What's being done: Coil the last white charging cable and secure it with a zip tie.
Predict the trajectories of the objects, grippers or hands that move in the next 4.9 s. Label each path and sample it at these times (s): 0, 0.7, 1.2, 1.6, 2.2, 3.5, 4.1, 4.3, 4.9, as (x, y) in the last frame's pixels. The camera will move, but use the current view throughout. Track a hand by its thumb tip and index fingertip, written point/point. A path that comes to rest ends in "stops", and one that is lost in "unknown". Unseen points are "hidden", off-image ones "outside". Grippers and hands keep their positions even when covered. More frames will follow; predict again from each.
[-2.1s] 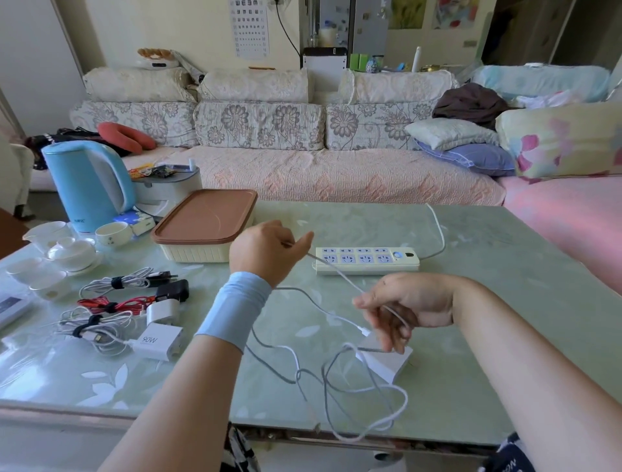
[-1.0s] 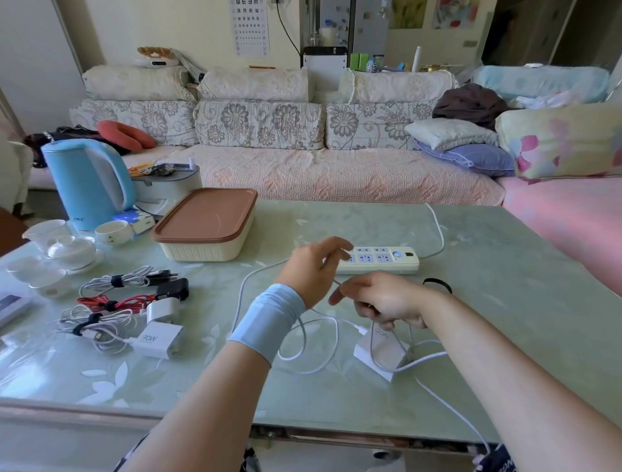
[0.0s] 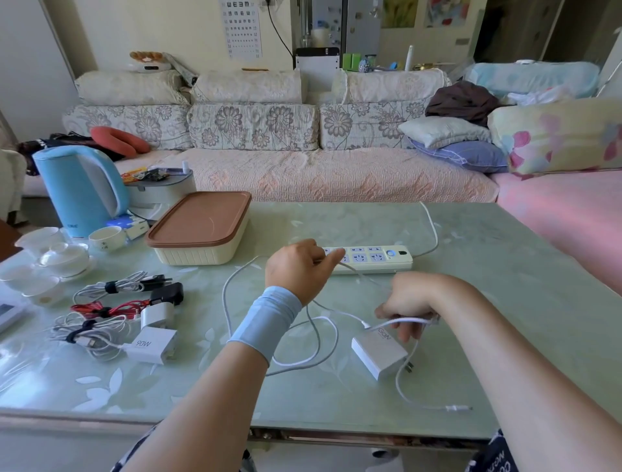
white charging cable with adapter: (355, 336) (351, 334) (345, 329) stops
left hand: (337, 249)/(309, 276) (322, 269)/(350, 261) (270, 228)/(256, 260) (274, 248)/(289, 225) (324, 248)/(301, 268) (228, 215)/(223, 239) (333, 255)/(321, 278) (310, 242)/(285, 269) (311, 270)/(287, 294)
right hand: (379, 314)/(392, 326) (338, 278)/(346, 287) (363, 308)/(369, 312) (344, 288)/(346, 297) (364, 291)/(342, 278) (352, 297)/(370, 313) (341, 266)/(347, 272) (355, 283)/(362, 293) (349, 273)/(344, 288)

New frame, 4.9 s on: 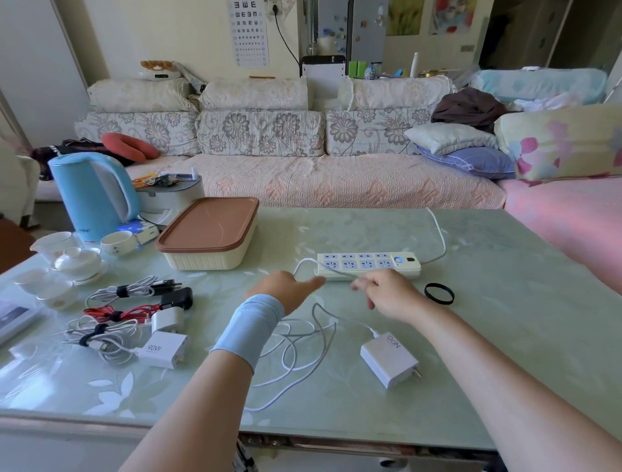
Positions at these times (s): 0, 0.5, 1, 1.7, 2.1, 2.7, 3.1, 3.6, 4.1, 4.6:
white charging cable with adapter: (350, 336) (341, 332) (343, 325) (353, 305) (363, 302) (369, 325) (364, 327) (367, 326) (376, 302) (373, 294)
left hand: (320, 277)/(295, 300) (305, 275)/(300, 293) (331, 261)/(334, 268) (309, 243)/(314, 249) (344, 246)/(350, 247) (340, 225)/(347, 234) (307, 220)/(315, 240) (327, 217)/(330, 228) (362, 258)/(334, 229) (338, 267)/(341, 296)
right hand: (357, 280)/(353, 294) (365, 306)/(360, 323) (367, 282)/(357, 295) (393, 262)/(391, 265) (400, 258)/(387, 263) (348, 314)/(354, 315) (346, 311)/(361, 316) (365, 345)/(361, 340) (364, 273)/(371, 284) (381, 260)/(389, 271)

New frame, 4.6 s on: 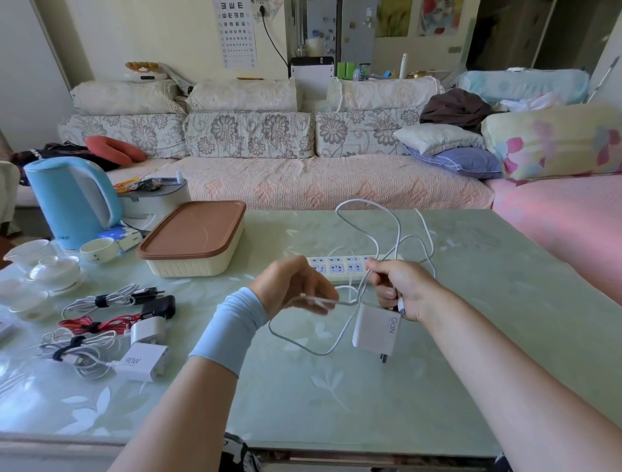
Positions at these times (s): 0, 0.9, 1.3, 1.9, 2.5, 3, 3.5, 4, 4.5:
white charging cable with adapter: (358, 300) (347, 299) (342, 296) (349, 298) (343, 305) (352, 298) (346, 311) (352, 303) (343, 305)
left hand: (321, 273)/(323, 303) (340, 255)/(346, 255) (309, 249)/(315, 248) (294, 237)/(302, 239) (262, 261)/(269, 269) (329, 271)/(299, 266) (310, 338)/(312, 337) (363, 320)/(367, 322) (305, 246)/(307, 256)
right hand: (366, 264)/(374, 275) (331, 277)/(344, 277) (336, 278)/(345, 280) (347, 319)/(339, 324) (341, 308)/(342, 329) (348, 282)/(342, 300) (344, 271)/(341, 291) (345, 260)/(342, 283) (338, 246)/(332, 282)

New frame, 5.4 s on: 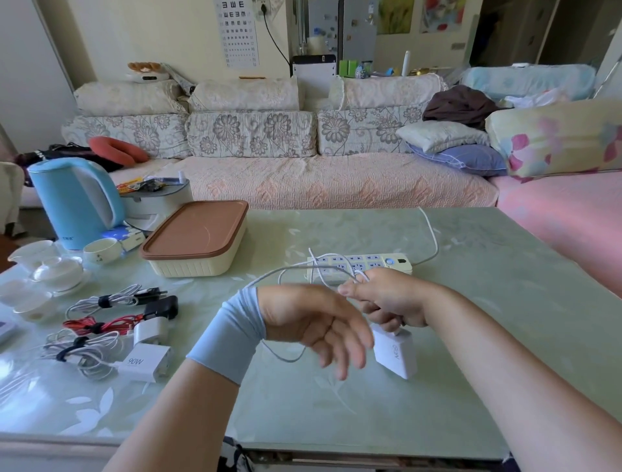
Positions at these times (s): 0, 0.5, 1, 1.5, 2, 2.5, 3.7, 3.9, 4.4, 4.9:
white charging cable with adapter: (350, 297) (345, 309) (351, 311) (349, 314) (347, 296) (329, 293) (327, 294) (330, 287) (350, 307) (341, 307)
left hand: (359, 316)/(368, 346) (344, 303)/(359, 267) (299, 229)/(299, 215) (339, 286)/(326, 308) (290, 223)/(299, 248) (283, 227)/(291, 250) (279, 244)/(277, 263) (267, 249)/(269, 258) (346, 294)/(352, 257) (332, 282)/(331, 294)
right hand: (340, 292)/(349, 302) (338, 271)/(344, 299) (349, 261)/(344, 295) (366, 257)/(366, 276) (349, 256)/(358, 273) (314, 315)/(322, 298) (338, 324)/(337, 321) (339, 316)/(336, 303) (355, 307)/(349, 306) (340, 288)/(333, 281)

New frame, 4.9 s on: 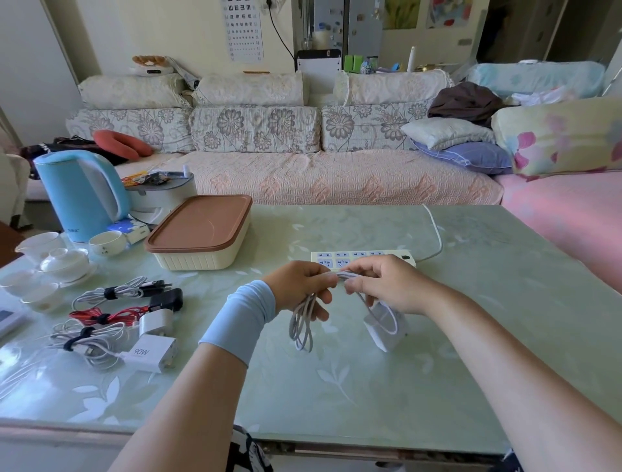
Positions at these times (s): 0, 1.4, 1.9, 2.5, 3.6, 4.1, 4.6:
white charging cable with adapter: (345, 302) (342, 287) (347, 283) (339, 288) (331, 298) (356, 309) (355, 303)
left hand: (337, 277)/(335, 288) (333, 269)/(332, 277) (345, 291)/(336, 283) (358, 271)/(353, 262) (365, 281)/(356, 284) (382, 322)/(380, 315) (388, 310)/(387, 308)
right hand: (345, 283)/(337, 275) (343, 267)/(345, 280) (357, 261)/(359, 274) (347, 291)/(325, 285) (353, 236)/(349, 244) (363, 253)/(369, 267) (366, 255)/(373, 270)

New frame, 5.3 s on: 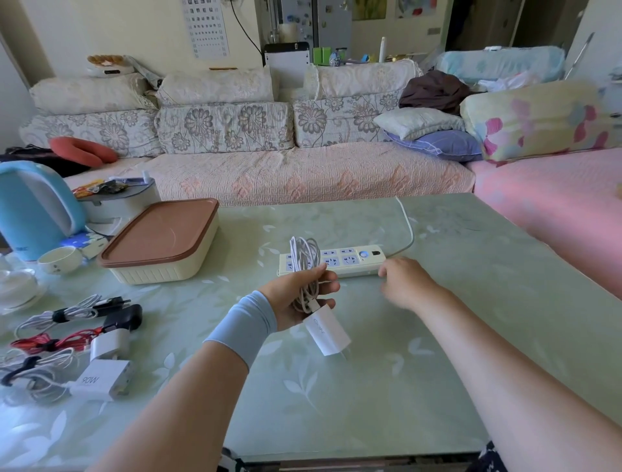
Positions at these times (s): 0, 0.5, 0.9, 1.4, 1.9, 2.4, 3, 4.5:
white charging cable with adapter: (311, 292) (289, 288) (288, 286) (278, 280) (294, 289) (303, 292) (291, 288) (305, 299)
black cable tie strap: (365, 288) (333, 290) (315, 282) (306, 277) (308, 274) (298, 271) (309, 271) (303, 294)
left hand: (328, 268)/(335, 282) (307, 270)/(314, 274) (309, 268)/(308, 267) (295, 264)/(296, 267) (312, 269)/(309, 281) (319, 284)/(319, 285) (290, 255)/(304, 273) (303, 263)/(306, 286)
right hand: (393, 284)/(384, 281) (336, 287)/(327, 271) (317, 274)/(314, 259) (318, 264)/(315, 265) (309, 261)/(297, 256) (297, 269)/(309, 266) (317, 274)/(318, 266) (314, 277)/(311, 276)

